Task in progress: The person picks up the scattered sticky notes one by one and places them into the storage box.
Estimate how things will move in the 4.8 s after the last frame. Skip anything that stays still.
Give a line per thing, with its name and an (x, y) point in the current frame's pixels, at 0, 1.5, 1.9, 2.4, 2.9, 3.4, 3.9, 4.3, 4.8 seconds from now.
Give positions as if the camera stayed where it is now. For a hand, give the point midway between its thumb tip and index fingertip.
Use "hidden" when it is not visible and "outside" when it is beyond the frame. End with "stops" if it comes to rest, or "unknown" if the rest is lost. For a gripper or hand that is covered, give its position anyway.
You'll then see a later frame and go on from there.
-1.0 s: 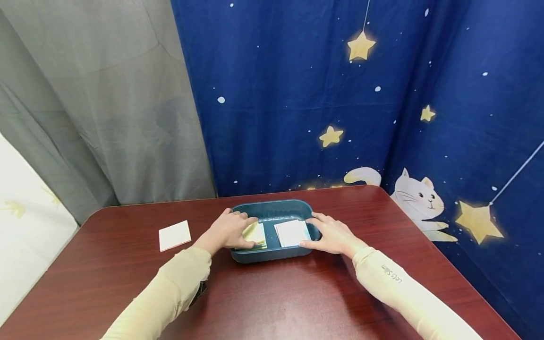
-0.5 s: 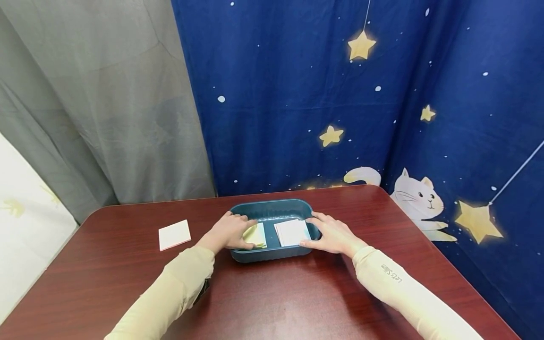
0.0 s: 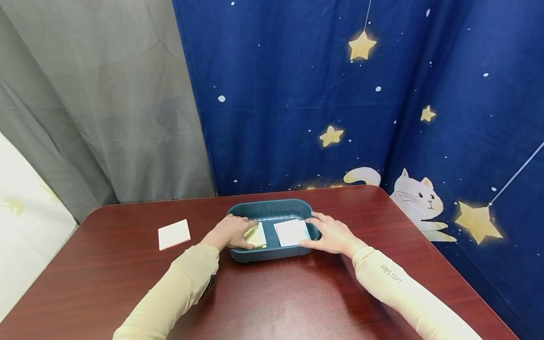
left hand: (251, 238) (182, 222) (179, 231) (175, 234) (173, 239) (171, 240) (171, 235) (172, 232) (172, 229)

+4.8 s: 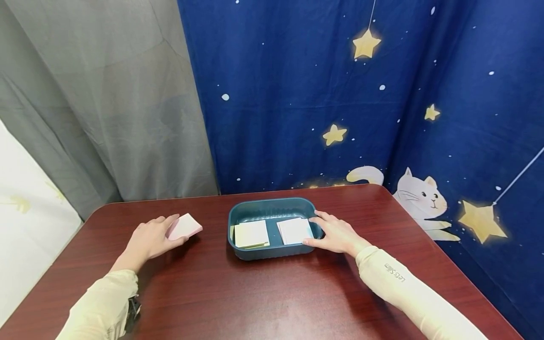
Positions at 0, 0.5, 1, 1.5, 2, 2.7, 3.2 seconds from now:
pink sticky note pad: (183, 228) (187, 224) (197, 218) (211, 213) (236, 216) (252, 225) (255, 231)
left hand: (176, 227) (180, 224) (190, 217) (205, 212) (231, 216) (249, 224) (250, 231)

